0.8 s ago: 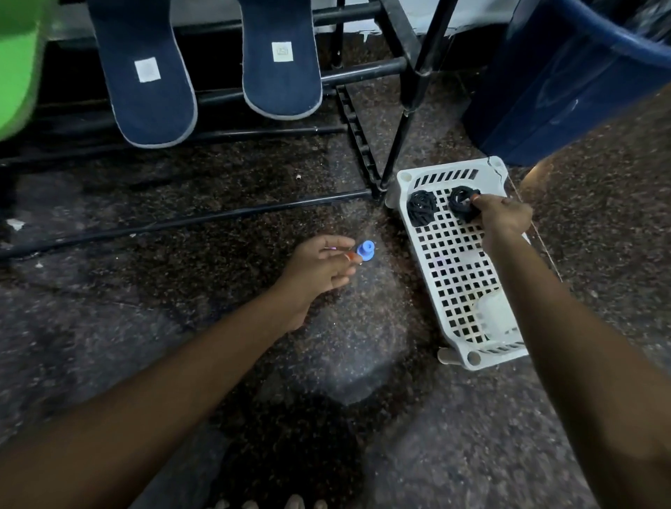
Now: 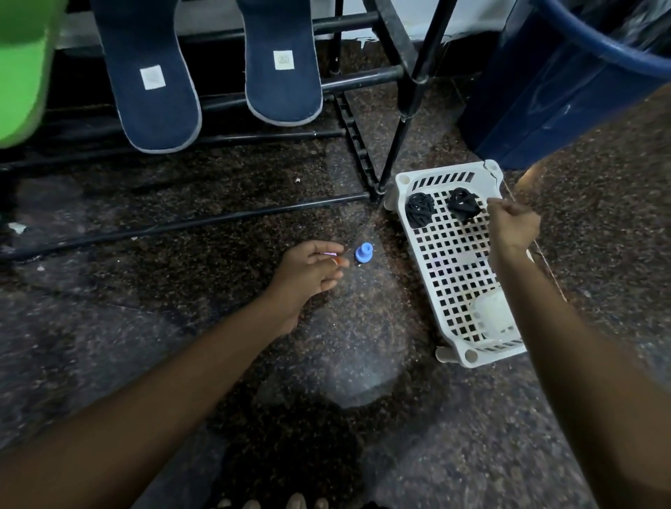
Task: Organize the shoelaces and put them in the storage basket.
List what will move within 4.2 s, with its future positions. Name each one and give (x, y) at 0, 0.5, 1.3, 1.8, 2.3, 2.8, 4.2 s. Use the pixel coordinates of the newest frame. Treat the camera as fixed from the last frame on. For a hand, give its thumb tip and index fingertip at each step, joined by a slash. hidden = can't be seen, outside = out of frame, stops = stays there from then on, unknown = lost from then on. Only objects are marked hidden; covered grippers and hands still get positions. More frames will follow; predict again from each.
small purple plastic peg: (331, 255) (329, 256) (409, 220) (449, 257) (442, 258) stops
small blue plastic peg: (364, 253) (364, 253) (364, 253) (364, 253) (364, 253) (365, 252) (490, 243)
left hand: (337, 257)/(343, 248) (308, 256)/(320, 245) (362, 269)/(374, 257) (432, 299)/(431, 267) (431, 295)/(433, 266) (425, 305)/(430, 293) (427, 301)/(434, 271)
right hand: (492, 206)/(487, 200) (363, 239)/(357, 230) (406, 215)/(404, 217) (445, 249)/(446, 247) (443, 254)/(437, 254) (368, 249)/(362, 236) (496, 244)/(492, 235)

